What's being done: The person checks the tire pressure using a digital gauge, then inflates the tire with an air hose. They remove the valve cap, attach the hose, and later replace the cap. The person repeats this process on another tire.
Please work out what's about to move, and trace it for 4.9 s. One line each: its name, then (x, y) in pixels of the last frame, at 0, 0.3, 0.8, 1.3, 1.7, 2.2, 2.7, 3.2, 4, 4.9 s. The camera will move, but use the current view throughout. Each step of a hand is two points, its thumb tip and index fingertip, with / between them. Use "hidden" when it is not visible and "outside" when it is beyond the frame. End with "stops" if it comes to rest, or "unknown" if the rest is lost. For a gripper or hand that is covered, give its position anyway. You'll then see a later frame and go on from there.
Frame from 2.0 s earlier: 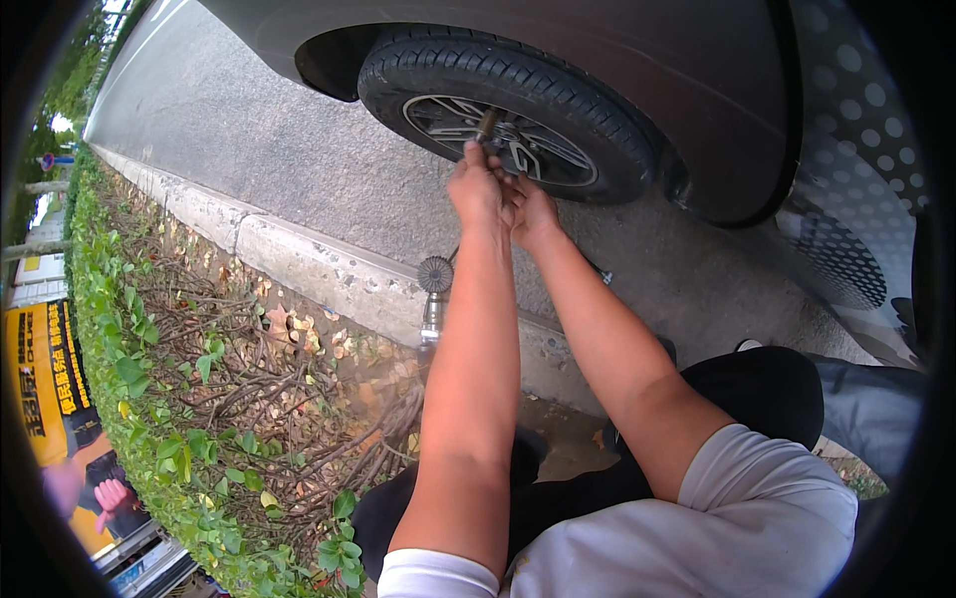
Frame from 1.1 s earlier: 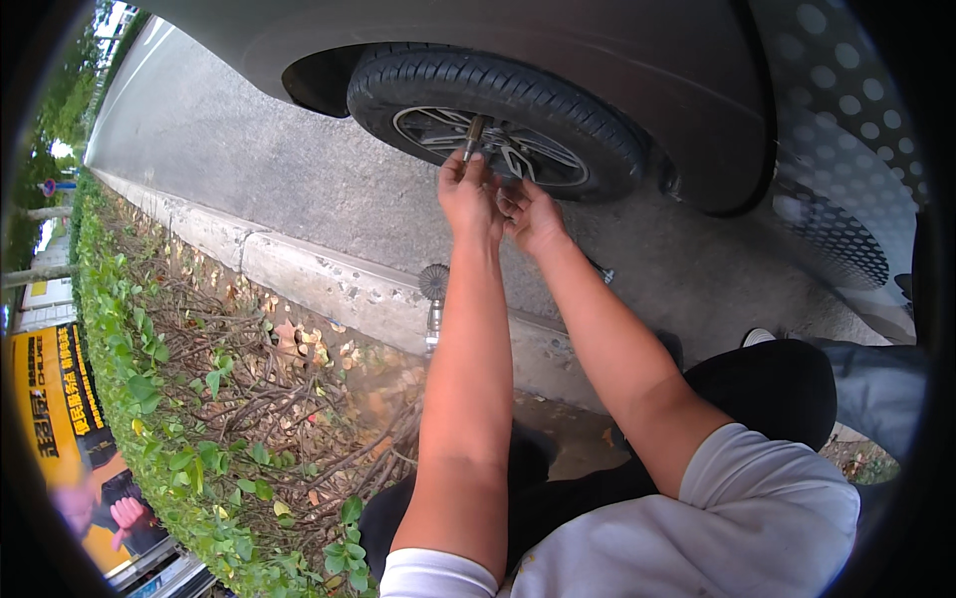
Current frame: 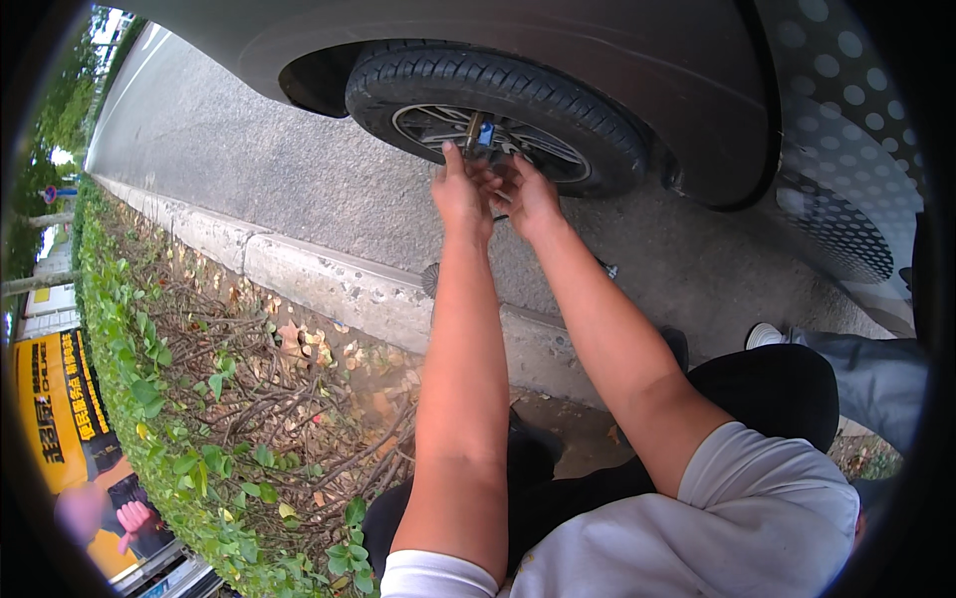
brass valve adapter with blue lever: (476, 132) (473, 130) (475, 128) (479, 128) (475, 130) (477, 130) (477, 130) (477, 130) (470, 134) (463, 147)
metal tire inflator gauge with black hose: (430, 287) (430, 287) (430, 287) (430, 287) (430, 287) (439, 299) (456, 266) (479, 252) hidden hidden
orange air hose with black end and ball stop: hidden hidden hidden hidden hidden (441, 360) (449, 334) (452, 316) (454, 190) (453, 175)
left hand: (467, 146)/(475, 154) (461, 144)/(470, 152) (456, 145)/(473, 153) (464, 120)/(459, 158) (426, 184)/(439, 205) (452, 354)/(436, 352) (460, 327)/(439, 314) (461, 311)/(447, 312) (471, 183)/(451, 197) (472, 163)/(451, 188)
right hand: (517, 157)/(502, 160) (515, 151)/(503, 154) (487, 139)/(486, 138) (481, 141)/(489, 137) (481, 163)/(493, 155) (437, 273)/(450, 268) (470, 223)/(471, 234) (497, 210)/(498, 221) (489, 139)/(486, 137) (469, 118)/(466, 125)

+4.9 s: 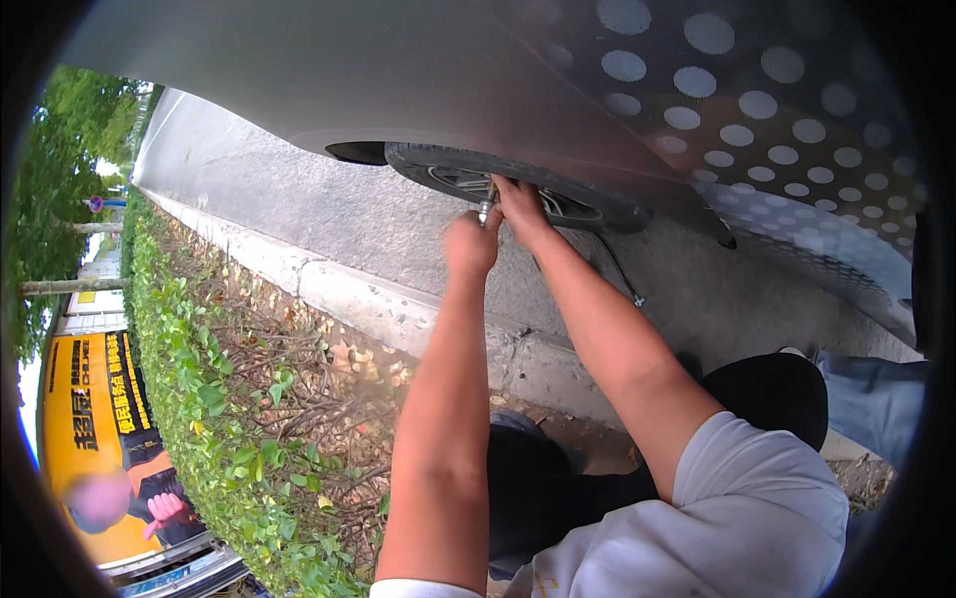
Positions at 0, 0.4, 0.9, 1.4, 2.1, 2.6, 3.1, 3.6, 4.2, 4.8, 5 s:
brass valve adapter with blue lever: (491, 193) (497, 190) hidden hidden hidden (507, 169) stops
orange air hose with black end and ball stop: (482, 220) (489, 214) hidden hidden hidden hidden (482, 253) (487, 263) (477, 257) (485, 258) (487, 258)
left hand: (498, 209)/(482, 230) (500, 208)/(488, 224) (506, 204)/(494, 205) (504, 182)/(498, 189) (507, 199)/(501, 196) (505, 180)/(502, 189) (508, 207)/(498, 205) (507, 206)/(505, 209) (498, 200)/(506, 209) (499, 203)/(483, 204) (506, 204)/(507, 211)
right hand: (493, 168)/(493, 172) (499, 171)/(497, 177) (510, 172)/(511, 190) (515, 173)/(519, 179) (516, 169)/(506, 185) (517, 174)/(512, 189) (513, 174)/(508, 187) (507, 179)/(489, 186) (504, 185)/(498, 189) (485, 183)/(490, 193) (497, 185)/(498, 190)

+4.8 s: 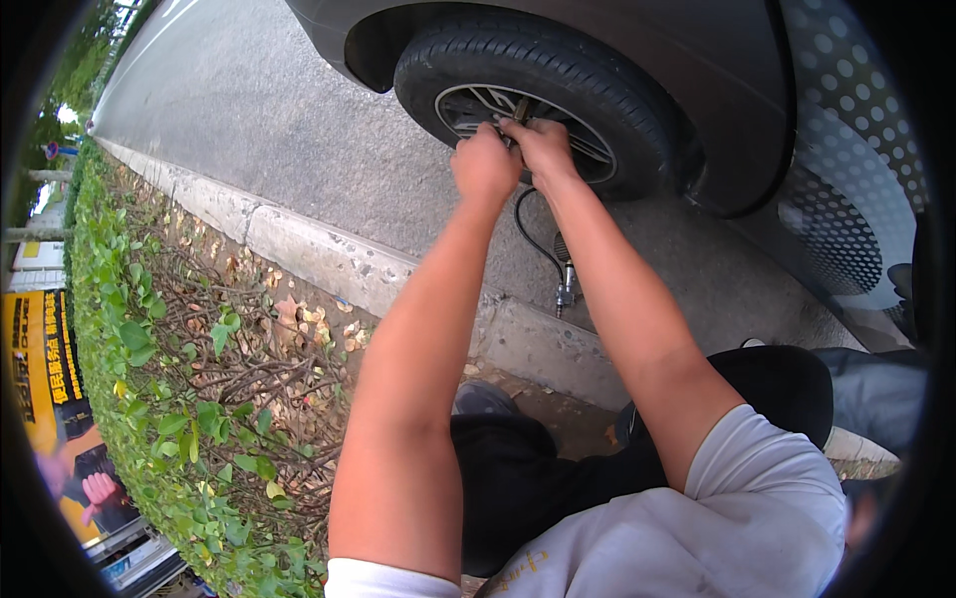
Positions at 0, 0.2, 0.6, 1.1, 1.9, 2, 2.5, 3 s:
orange air hose with black end and ball stop: (498, 193) (500, 193) (510, 147) (498, 188) stops
left hand: (513, 143)/(493, 142) (522, 143)/(517, 154) (518, 152)/(500, 151) (482, 116)/(491, 128) (498, 119)/(511, 130) (499, 120)/(509, 135) (457, 125)/(454, 135) (459, 129)/(455, 139)
right hand: (502, 118)/(504, 131) (514, 124)/(512, 130) (522, 122)/(504, 125) (515, 142)/(510, 144) (514, 186)/(506, 187) (521, 219)/(514, 222) (545, 259)/(541, 265) (546, 261)/(541, 268)

